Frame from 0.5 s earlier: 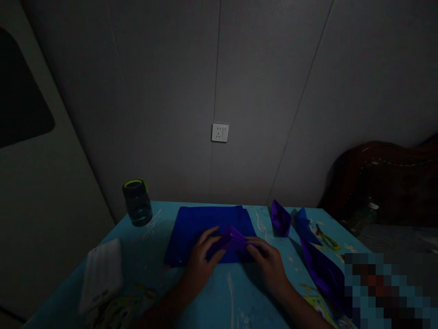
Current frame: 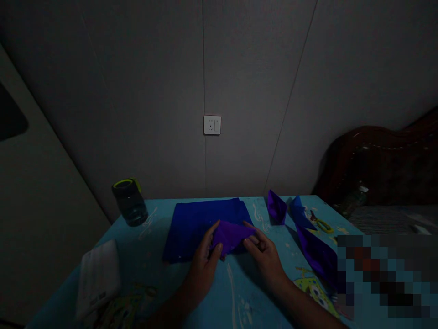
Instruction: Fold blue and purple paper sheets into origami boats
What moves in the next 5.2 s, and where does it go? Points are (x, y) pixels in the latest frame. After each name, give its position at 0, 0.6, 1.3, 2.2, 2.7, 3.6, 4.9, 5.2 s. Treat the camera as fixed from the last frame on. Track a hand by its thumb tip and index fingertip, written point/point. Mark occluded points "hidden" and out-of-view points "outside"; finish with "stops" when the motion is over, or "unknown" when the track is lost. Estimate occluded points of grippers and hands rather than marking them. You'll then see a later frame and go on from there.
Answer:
purple origami boat: (231, 237) (236, 245) (233, 241) (229, 251) (232, 265) (250, 252) (241, 244) (241, 251)
left hand: (220, 243)/(217, 223) (231, 259)/(228, 232) (215, 241)/(220, 226) (228, 255)/(228, 245) (231, 263)/(228, 259) (231, 269)/(237, 263) (236, 261)/(240, 253) (238, 264)/(233, 246)
right hand: (243, 239)/(241, 226) (235, 257)/(231, 238) (250, 244)/(239, 239) (234, 258)/(232, 244) (236, 271)/(234, 263) (262, 230)/(261, 227) (246, 244)/(243, 245) (245, 245)/(245, 252)

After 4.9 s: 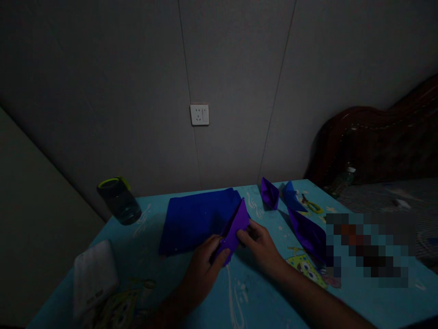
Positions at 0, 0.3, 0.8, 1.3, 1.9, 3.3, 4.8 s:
purple origami boat: (234, 232) (233, 239) (229, 250) (233, 257) (223, 250) (228, 241) (213, 232)
left hand: (229, 248)/(233, 240) (231, 251)/(226, 234) (239, 264)/(239, 272) unknown
right hand: (237, 231)/(236, 232) (237, 232)/(238, 239) (245, 243)/(239, 252) (241, 237)/(231, 243) (230, 241)/(226, 246) (234, 233)/(228, 232) (225, 308)/(228, 268)

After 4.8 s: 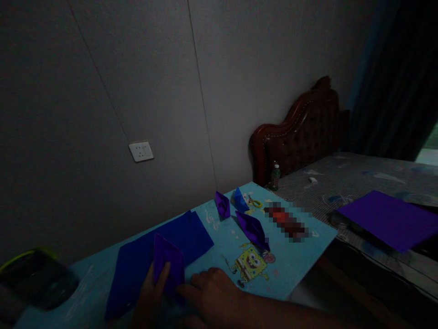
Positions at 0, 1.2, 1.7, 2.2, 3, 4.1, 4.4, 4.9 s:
purple origami boat: (169, 263) (237, 243) (237, 248) stops
left hand: (171, 274)/(169, 264) outside (196, 309)/(186, 285) (186, 282)/(177, 257) (158, 263)/(168, 270) (119, 280)/(121, 270) (121, 278)/(113, 267) (132, 272)/(113, 260)
right hand: outside/(180, 292) (239, 288)/(231, 269) (183, 265)/(173, 260) (174, 255)/(167, 253) unknown

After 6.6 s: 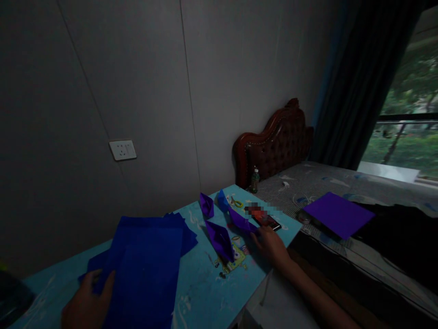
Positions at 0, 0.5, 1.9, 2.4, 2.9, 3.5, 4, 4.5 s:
purple origami boat: (220, 241) (220, 243) (231, 230) stops
blue paper sheet: (144, 274) (143, 275) (144, 261) (152, 267) (146, 263) (154, 259) (157, 257) (158, 276)
left hand: (113, 268)/(104, 272) (113, 269)/(105, 270) (107, 265)/(109, 260) (100, 266)/(121, 259) (121, 263)/(111, 259) (106, 270)/(135, 255) (128, 270)/(131, 256) unknown
right hand: (253, 234)/(255, 236) (238, 264)/(231, 248) (170, 233)/(169, 231) (181, 233)/(186, 238) (179, 223)/(179, 217) (178, 228)/(183, 222) (176, 232)/(179, 227) (169, 253)/(168, 244)

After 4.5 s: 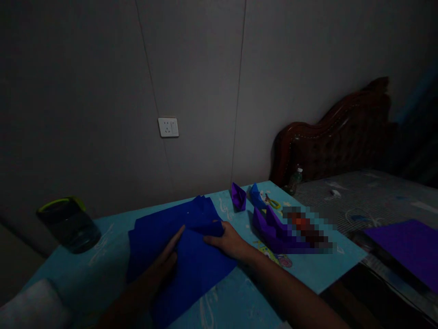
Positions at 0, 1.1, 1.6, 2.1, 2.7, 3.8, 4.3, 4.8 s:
blue paper sheet: (193, 261) (190, 249) (191, 254) (192, 251) (195, 248) (191, 229) stops
right hand: (204, 239)/(201, 229) (201, 243)/(197, 233) (199, 274)/(194, 251) (204, 245)/(199, 239) (209, 240)/(211, 235) (211, 221)/(214, 231) (215, 218)/(213, 221) (213, 222)/(210, 221)

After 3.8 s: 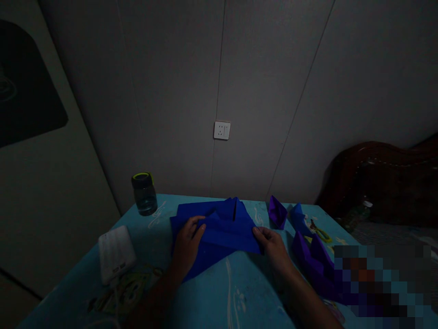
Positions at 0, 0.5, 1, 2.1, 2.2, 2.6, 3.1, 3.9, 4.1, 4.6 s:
blue paper sheet: (231, 228) (233, 228) (233, 229) (231, 232) (230, 232) (226, 239) (234, 239) (231, 234) stops
left hand: (204, 224)/(203, 217) (212, 230)/(213, 219) (208, 228)/(209, 220) (205, 232)/(206, 216) (204, 232)/(207, 218) (205, 235)/(207, 226) (210, 240)/(211, 234) (208, 243)/(208, 235) (208, 244)/(208, 232) (209, 245)/(204, 240)
right hand: (253, 228)/(252, 238) (256, 226)/(252, 228) (254, 229)/(249, 227) (253, 238)/(248, 225) (252, 240)/(247, 227) (251, 242)/(246, 236) (258, 245)/(252, 249) (257, 247)/(251, 236) (257, 245)/(255, 231) (257, 238)/(255, 235)

